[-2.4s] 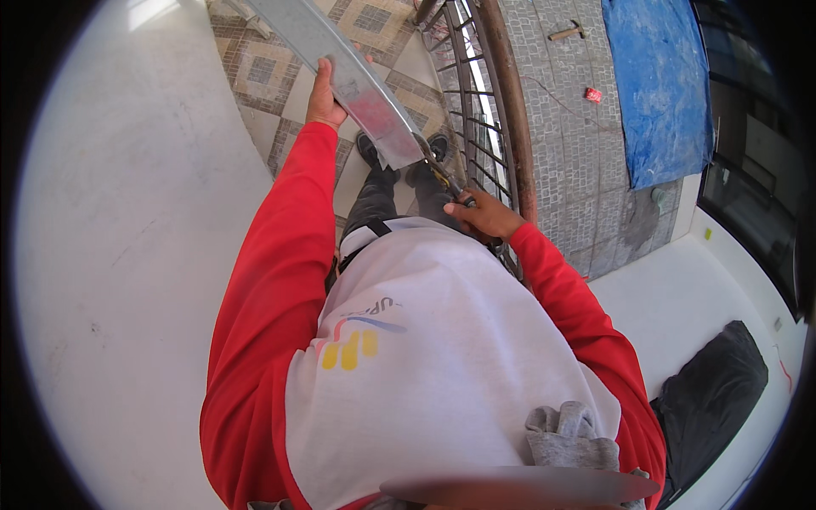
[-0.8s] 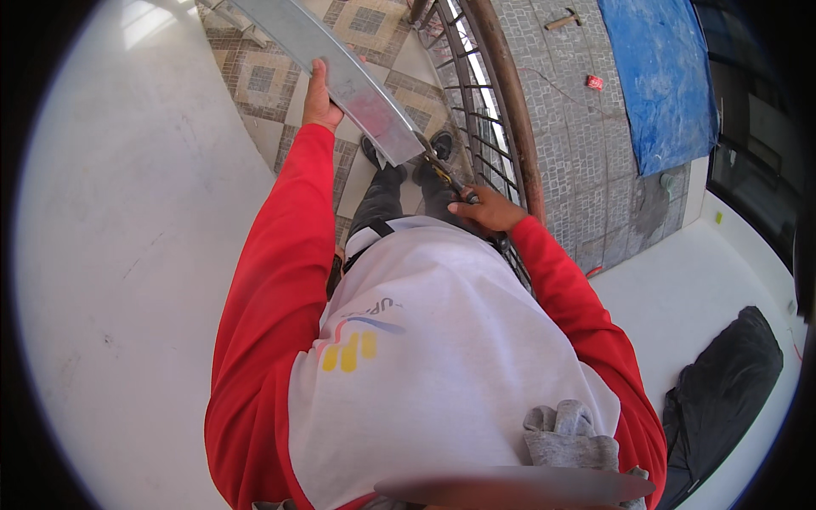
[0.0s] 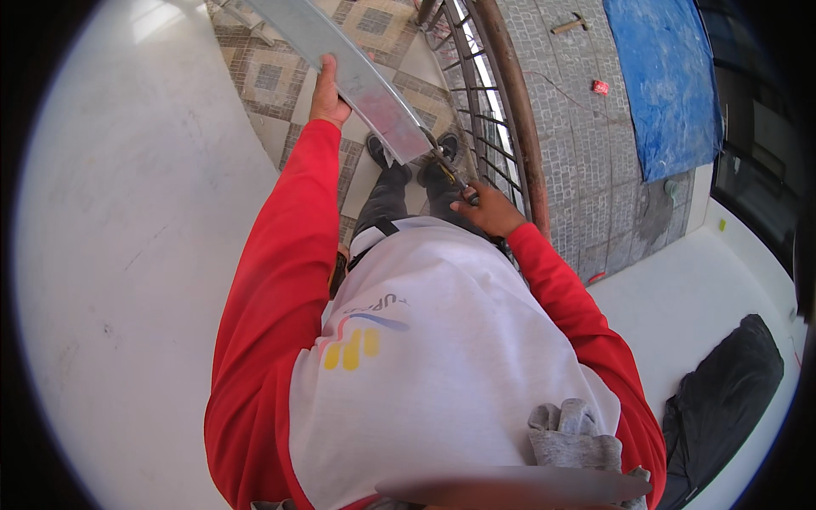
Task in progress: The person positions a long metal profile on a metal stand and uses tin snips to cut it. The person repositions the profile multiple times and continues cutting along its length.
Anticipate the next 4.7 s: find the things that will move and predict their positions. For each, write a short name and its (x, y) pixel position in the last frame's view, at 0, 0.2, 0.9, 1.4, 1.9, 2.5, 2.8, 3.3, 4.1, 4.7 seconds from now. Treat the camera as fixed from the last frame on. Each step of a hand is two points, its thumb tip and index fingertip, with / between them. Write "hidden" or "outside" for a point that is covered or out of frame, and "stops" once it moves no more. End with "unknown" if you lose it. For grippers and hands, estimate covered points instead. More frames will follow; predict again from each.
long silver metal profile: (347, 66) (347, 68) (338, 77) (338, 76) (340, 79) (338, 83) stops
tin snips: (450, 170) (451, 172) (443, 179) (442, 181) (441, 184) (437, 187) (441, 188) stops
left hand: (322, 54)/(352, 45) (324, 55)/(353, 48) (321, 69)/(344, 60) (318, 65)/(343, 55) (321, 69)/(347, 59) (320, 74)/(342, 63) (324, 75)/(344, 65) (322, 79)/(343, 68) (325, 79)/(345, 68) (325, 86)/(345, 75)
right hand: (443, 217)/(455, 190) (446, 216)/(458, 202) (438, 223)/(451, 207) (442, 223)/(445, 211) (434, 227)/(450, 212) (431, 223)/(448, 216) (435, 226)/(452, 226) (433, 224)/(449, 223) (435, 224)/(455, 217) (434, 226)/(451, 216)

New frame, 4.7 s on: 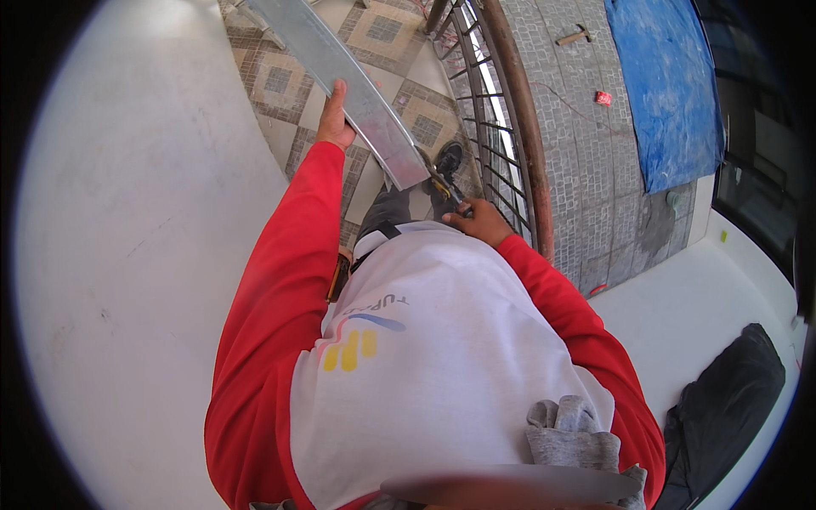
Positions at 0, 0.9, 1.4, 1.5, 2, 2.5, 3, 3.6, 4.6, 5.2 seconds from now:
long silver metal profile: (352, 83) (353, 83) (348, 87) (344, 90) (326, 101) (313, 107) (313, 111) (306, 118) (296, 130) (291, 137)
tin snips: (446, 189) (448, 187) (442, 187) (437, 187) (417, 185) (416, 182) (410, 184) (406, 185) (397, 193) (401, 183)
left hand: (337, 80)/(356, 72) (341, 81)/(358, 74) (341, 91)/(356, 84) (337, 93)/(350, 86) (320, 101)/(324, 93) (304, 101)/(310, 95) (308, 107)/(306, 103) (298, 113)/(300, 106) (288, 134)/(295, 124) (288, 144)/(295, 131)
right hand: (439, 219)/(456, 211) (438, 216)/(457, 211) (435, 217)/(455, 213) (433, 219)/(450, 215) (424, 221)/(443, 207) (423, 212)/(435, 203) (421, 219)/(428, 212) (416, 202)/(431, 207) (415, 217)/(433, 204) (416, 192)/(442, 184)

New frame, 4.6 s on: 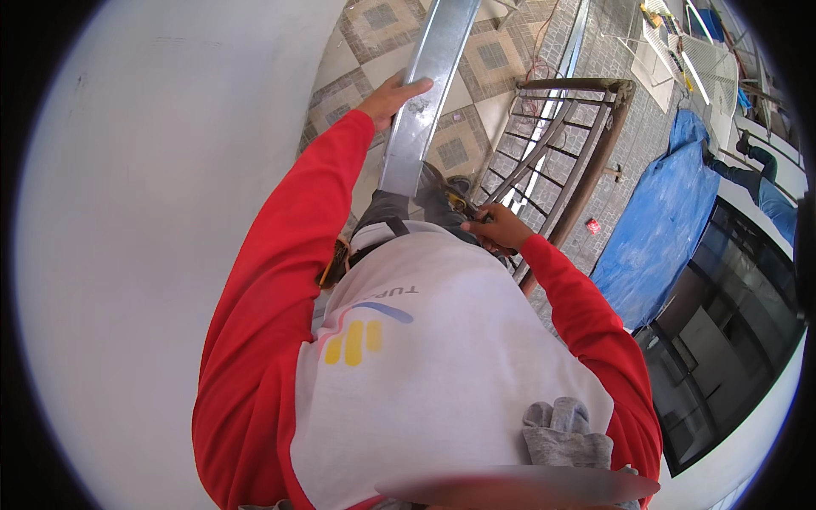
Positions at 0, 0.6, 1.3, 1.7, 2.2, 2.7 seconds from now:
long silver metal profile: (428, 83) (423, 84) (448, 1) (441, 50) (436, 86) (438, 84)
left hand: (432, 82)/(423, 75) (425, 89)/(421, 81) (406, 86)/(406, 81) (417, 89)/(417, 86) (436, 88)/(428, 85) (434, 89)/(429, 90)
right hand: (464, 231)/(479, 230) (479, 212)/(494, 220) (462, 213)/(473, 217) (470, 222)/(476, 227) (481, 220)/(497, 228) (488, 228)/(506, 225)

